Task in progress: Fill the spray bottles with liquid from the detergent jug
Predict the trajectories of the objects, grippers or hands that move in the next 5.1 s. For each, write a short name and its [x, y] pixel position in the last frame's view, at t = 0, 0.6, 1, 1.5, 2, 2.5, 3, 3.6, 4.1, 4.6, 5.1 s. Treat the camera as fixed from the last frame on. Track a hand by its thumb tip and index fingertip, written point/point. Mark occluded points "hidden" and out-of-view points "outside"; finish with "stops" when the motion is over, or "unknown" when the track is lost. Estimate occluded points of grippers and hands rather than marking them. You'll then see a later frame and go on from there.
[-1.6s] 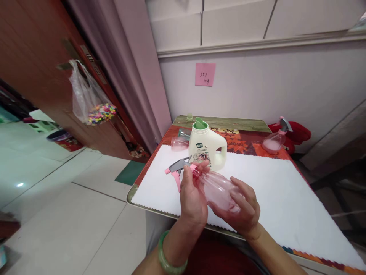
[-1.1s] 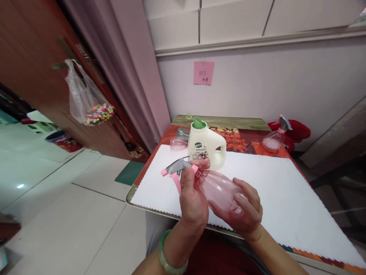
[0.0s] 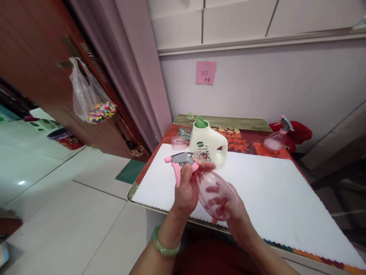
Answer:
pink spray bottle: [214, 192] [206, 190] [201, 190] [194, 187] [165, 164] [172, 150] [175, 149] [178, 143] stops
pink spray bottle: [274, 141] [274, 141] [274, 141] [274, 141] [274, 141] [274, 141] [274, 141] [274, 141] [273, 138] [281, 133] [243, 199]
pink and grey spray head: [286, 125] [286, 125] [286, 125] [286, 125] [286, 125] [286, 125] [286, 125] [286, 125] [284, 122] [303, 115] [240, 152]
left hand: [189, 163]/[201, 165] [185, 162]/[196, 163] [181, 163]/[190, 163] [178, 168]/[187, 168] [173, 174]/[164, 156] [175, 162]/[177, 149] [175, 157]/[166, 141] [178, 157]/[162, 147] [188, 173]/[173, 159] unknown
right hand: [220, 197]/[216, 186] [212, 204]/[214, 185] [219, 181]/[198, 196] [195, 200]/[198, 187] [203, 196]/[208, 181] [216, 195]/[219, 188] [216, 194]/[217, 191] [233, 180]/[234, 178] [265, 138]/[288, 139] [269, 133]/[289, 130] [261, 191]/[227, 184]

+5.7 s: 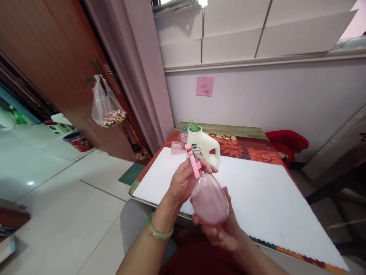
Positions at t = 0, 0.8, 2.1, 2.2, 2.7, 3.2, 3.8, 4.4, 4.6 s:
pink spray bottle: [209, 199] [200, 182] [218, 126] [217, 125] [215, 122] [214, 120] [215, 118] [216, 116] [217, 116]
pink and grey spray head: [193, 159] [183, 146] [163, 160] stops
left hand: [198, 162]/[205, 166] [187, 147]/[196, 154] [166, 164]/[169, 162] stops
right hand: [224, 188]/[192, 206] [209, 187]/[204, 177] [219, 132]/[225, 117] [217, 131]/[223, 116] [216, 129]/[220, 112] [216, 128]/[217, 110] [217, 125]/[217, 108] [218, 123]/[219, 105] [219, 122]/[219, 104]

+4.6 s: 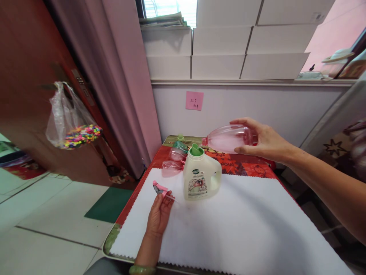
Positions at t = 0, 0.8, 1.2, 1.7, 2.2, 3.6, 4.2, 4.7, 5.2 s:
pink spray bottle: [229, 139] [230, 138] [230, 138] [231, 137] [229, 137] [217, 135] [210, 133] [205, 133] [206, 133]
right hand: [234, 148]/[230, 126] [237, 148]/[230, 124] [237, 147]/[231, 124] [238, 147]/[230, 123] [236, 148]/[227, 123] [227, 145]/[209, 123] [220, 139]/[197, 124] [213, 137]/[190, 129] [213, 139]/[191, 130]

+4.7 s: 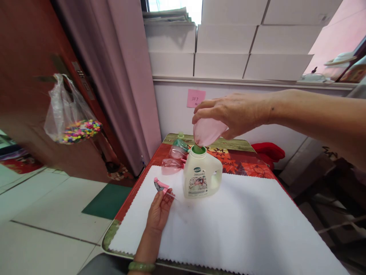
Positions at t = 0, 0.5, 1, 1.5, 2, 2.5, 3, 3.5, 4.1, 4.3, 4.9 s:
pink spray bottle: [209, 131] [210, 131] [229, 140] [241, 154] [230, 162] [231, 168] [210, 181] [217, 185] [222, 184] [223, 183] [214, 187]
pink and grey spray head: [161, 186] [161, 186] [162, 187] [136, 174] [154, 130] [172, 149] [171, 159] [170, 159] [186, 157] [189, 154] [185, 158]
left hand: [163, 191]/[164, 191] [163, 191]/[164, 191] [163, 191]/[166, 189] [141, 179]/[148, 176] [158, 134]/[168, 136] [175, 152]/[183, 152] [183, 162]/[177, 165] [177, 162]/[180, 167] [193, 163]/[191, 167] [196, 162]/[195, 164] [191, 167]/[193, 169]
right hand: [216, 135]/[194, 126] [217, 136]/[195, 127] [236, 149]/[232, 131] [255, 157]/[231, 148] [242, 170]/[229, 152] [244, 181]/[231, 154] [211, 199]/[213, 170] [211, 205]/[226, 172] [208, 200]/[231, 173] [209, 200]/[232, 172] [226, 175]/[201, 175]

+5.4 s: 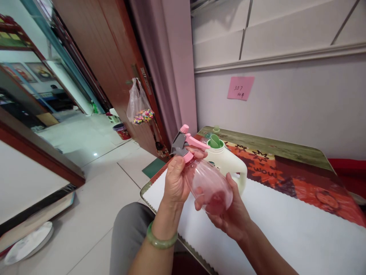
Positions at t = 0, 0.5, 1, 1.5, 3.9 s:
pink spray bottle: [209, 187] [206, 190] [170, 169] [181, 174] hidden
pink and grey spray head: [184, 144] [182, 147] [154, 142] [196, 171] [222, 159]
cream detergent jug with green spout: [227, 163] [227, 163] [227, 163] [227, 163] [214, 167]
left hand: [182, 155]/[191, 155] [178, 166]/[190, 158] [175, 178]/[171, 164] [178, 183]/[179, 168] unknown
right hand: [224, 172]/[198, 192] [218, 174]/[191, 200] [211, 179]/[203, 185] [253, 161]/[256, 157] [236, 165]/[231, 180]

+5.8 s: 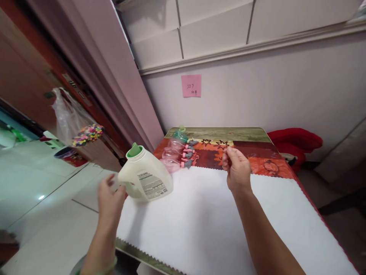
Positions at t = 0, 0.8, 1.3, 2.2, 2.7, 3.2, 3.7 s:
pink spray bottle: [173, 165] [173, 165] [173, 165] [184, 164] [210, 173] [209, 174] [204, 173]
pink and grey spray head: [188, 164] [188, 164] [188, 164] [200, 155] [211, 156] [214, 154] [216, 155]
right hand: [227, 147]/[225, 153] [249, 144]/[232, 164] [246, 144]/[230, 164] [242, 140]/[235, 147] [213, 172]/[209, 160] [203, 163]/[212, 164] [205, 158]/[206, 159]

